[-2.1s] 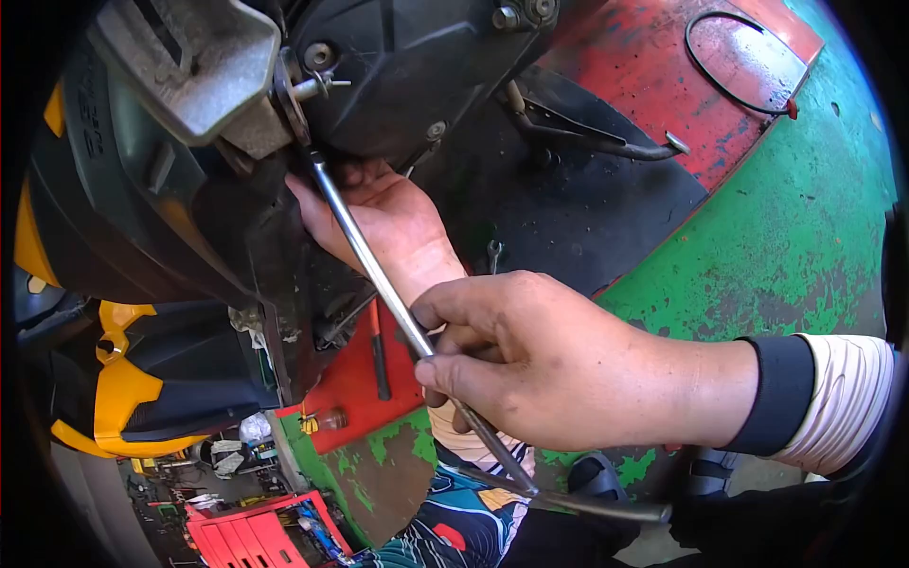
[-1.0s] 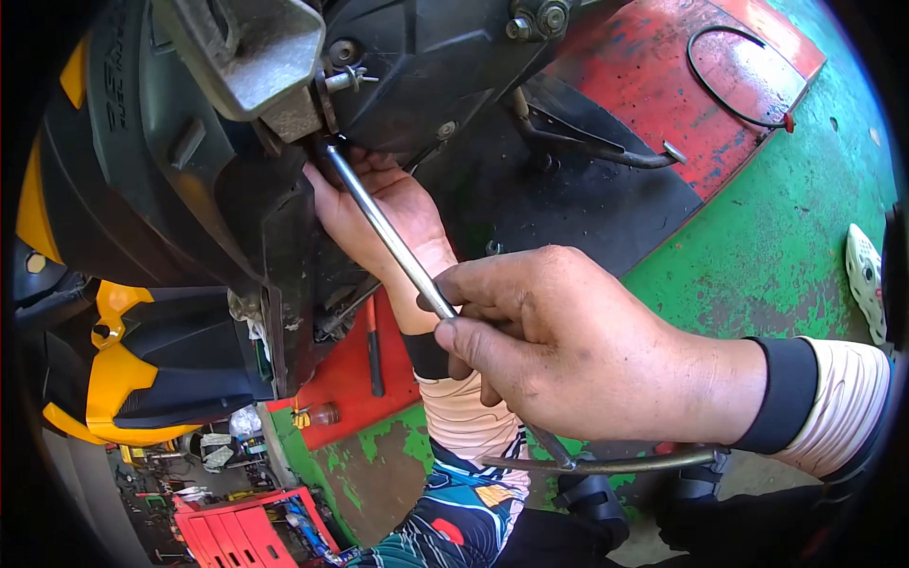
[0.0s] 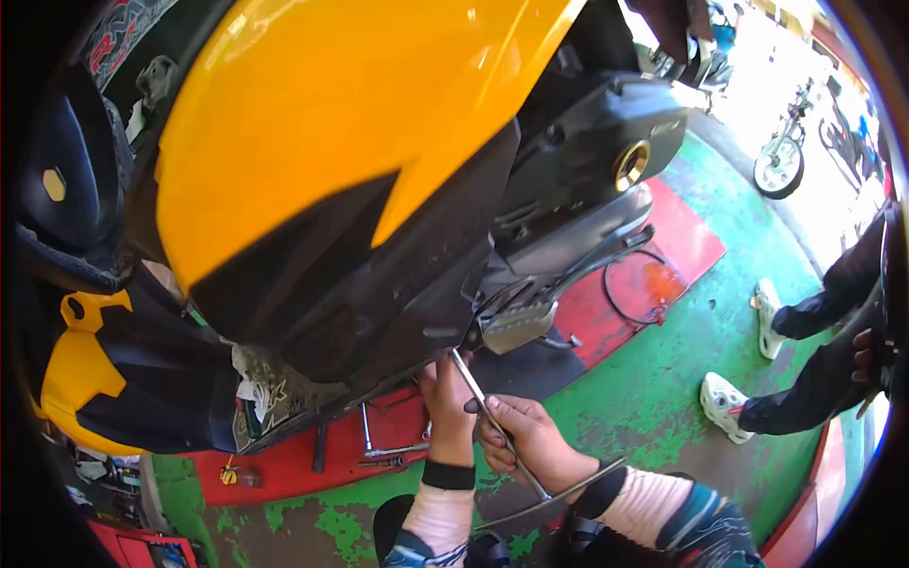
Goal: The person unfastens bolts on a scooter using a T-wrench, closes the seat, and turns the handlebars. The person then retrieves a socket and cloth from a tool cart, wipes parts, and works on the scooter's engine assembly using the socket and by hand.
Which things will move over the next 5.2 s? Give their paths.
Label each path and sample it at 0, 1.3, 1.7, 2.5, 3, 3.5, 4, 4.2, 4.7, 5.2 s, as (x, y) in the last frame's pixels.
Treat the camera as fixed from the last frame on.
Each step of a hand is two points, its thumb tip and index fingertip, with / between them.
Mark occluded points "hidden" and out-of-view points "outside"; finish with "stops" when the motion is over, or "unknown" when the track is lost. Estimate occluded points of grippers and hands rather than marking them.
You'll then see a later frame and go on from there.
steel T-handle wrench: (491, 419) (507, 453) (513, 459) (496, 445) (479, 442) (493, 433) (478, 419) (477, 418) (480, 411) (481, 420)
left hand: (456, 362)/(450, 351) (496, 437)/(520, 446) (492, 424)/(510, 443) (471, 404)/(490, 412) (398, 347)/(406, 328) (387, 343)/(396, 318) (405, 314)/(416, 294) (401, 329)/(412, 310) (404, 337)/(417, 319) (411, 361)/(427, 345)
right hand: (493, 399)/(473, 415) (575, 510)/(540, 518) outside/(508, 537) (522, 510)/(523, 501) (534, 516)/(529, 491) (558, 493)/(548, 474) (533, 479)/(529, 466) (535, 484)/(535, 467) (537, 473)/(542, 461) (530, 473)/(540, 464)

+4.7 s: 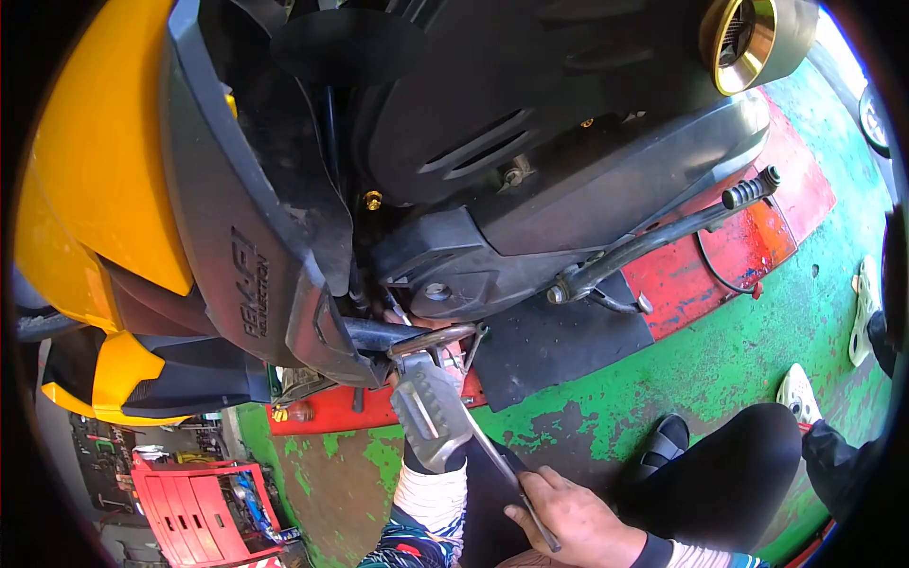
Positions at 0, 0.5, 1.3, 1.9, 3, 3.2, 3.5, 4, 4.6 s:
steel T-handle wrench: (466, 423) (464, 436) (460, 456) (456, 489) (455, 496) (419, 518) (428, 517) (446, 512) (434, 525)
left hand: (388, 311)/(406, 286) (398, 341)/(419, 321) (397, 382)/(421, 372) (405, 375)/(431, 348) (418, 435)/(440, 461) (407, 430)/(435, 456) (408, 415)/(430, 440) (406, 400)/(430, 425) (426, 470)/(450, 491)
right hand: (520, 509)/(534, 495) (504, 515)/(524, 504) (504, 536)/(521, 535) (495, 541)/(475, 556) (453, 565)/(446, 539) outside outside outside outside

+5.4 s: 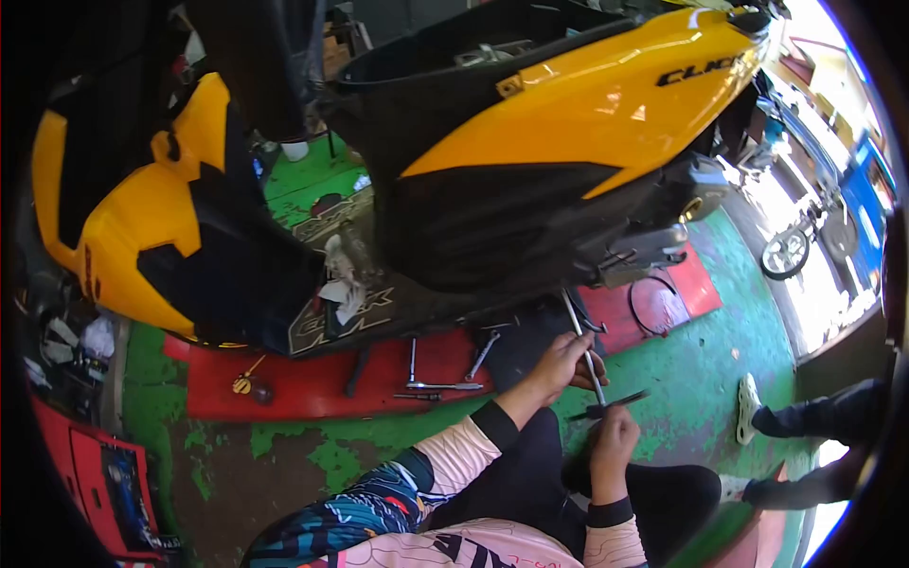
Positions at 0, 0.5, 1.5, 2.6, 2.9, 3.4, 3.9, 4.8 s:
steel T-handle wrench: (588, 362) (590, 359) (599, 364) (594, 363) (595, 367) (586, 370) (590, 368) (480, 426)
left hand: (587, 330)/(590, 345) (590, 330)/(593, 346) (592, 335)/(592, 348) (591, 337)/(588, 345) (592, 337)/(589, 346) (596, 434)/(606, 404) (627, 414)/(621, 400) (419, 416)/(409, 402)
right hand: (615, 408)/(600, 426) (619, 397)/(596, 411) (612, 401)/(599, 406) (611, 412)/(606, 414) (598, 392)/(618, 396) (586, 380)/(600, 401) (594, 379)/(596, 397) (497, 417)/(510, 416)

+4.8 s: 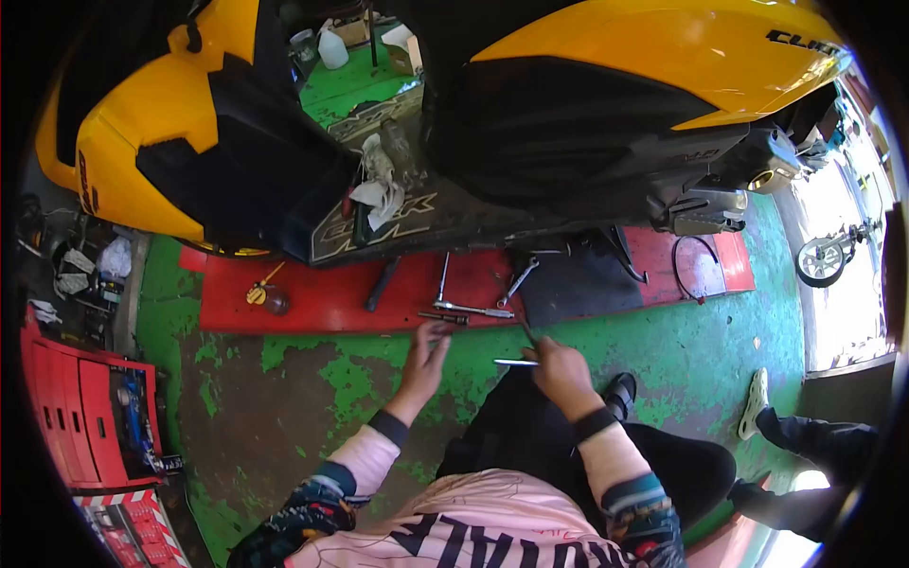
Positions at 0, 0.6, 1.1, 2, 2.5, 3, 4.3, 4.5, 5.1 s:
steel T-handle wrench: (514, 362) (479, 289) (635, 178) hidden hidden hidden hidden hidden hidden
left hand: (446, 341)/(437, 324) (300, 95)/(209, 33) unknown
right hand: (530, 354)/(543, 355) (496, 307)/(495, 296) (782, 313)/(764, 295) unknown

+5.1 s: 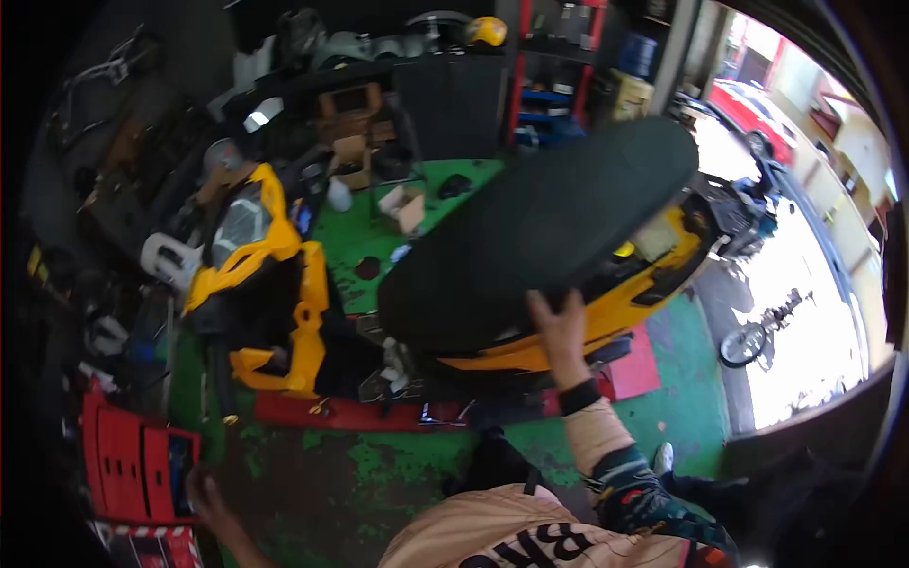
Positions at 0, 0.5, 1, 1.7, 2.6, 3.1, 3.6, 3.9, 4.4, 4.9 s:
black scooter seat: (537, 234) (531, 272) (518, 286) stops
yellow scooter handlebars with dashboard: (241, 253) (246, 247) (248, 245) (248, 250) (251, 249) (253, 250) (258, 245) stops
left hand: (202, 476)/(193, 466) (239, 371)/(221, 370) (223, 368)/(199, 364) (212, 359)/(190, 352) (186, 340)/(167, 331) (186, 339)/(168, 333) (185, 340)/(170, 337) (184, 340)/(170, 337) (186, 339)/(165, 325) (185, 338)/(164, 323)
right hand: (532, 295)/(548, 285) (562, 317)/(572, 323) (311, 256)/(312, 247) (313, 172)/(319, 156) (330, 203)/(326, 173) stops

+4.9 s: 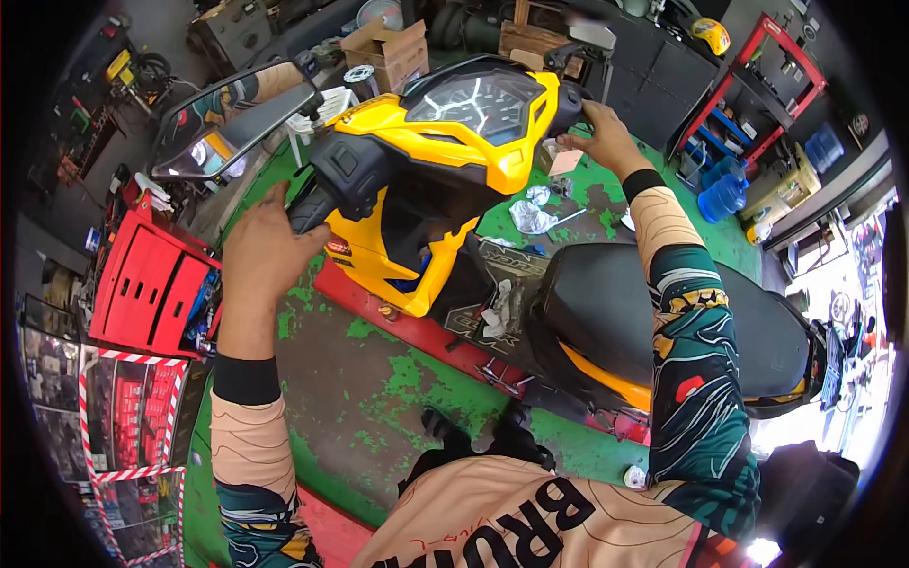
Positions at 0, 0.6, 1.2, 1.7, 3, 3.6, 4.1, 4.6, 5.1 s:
yellow scooter handlebars with dashboard: (454, 131) (468, 126) (471, 125) (469, 123) (474, 127) (465, 129) (455, 129) (456, 139) (448, 149)
left hand: (315, 229)/(283, 191) (316, 229)/(287, 222) (317, 230)/(290, 221) (315, 233)/(288, 221) (319, 233)/(294, 216) (318, 233)/(287, 194) (341, 267)/(301, 223) (378, 308)/(337, 265) (377, 301)/(348, 267)
right hand: (563, 141)/(581, 99) (564, 138)/(575, 102) (567, 141)/(580, 102) (566, 143)/(578, 106) (573, 138)/(572, 109) (574, 128)/(571, 99) (577, 277)/(588, 250) (572, 314)/(583, 273) (566, 338)/(580, 306)

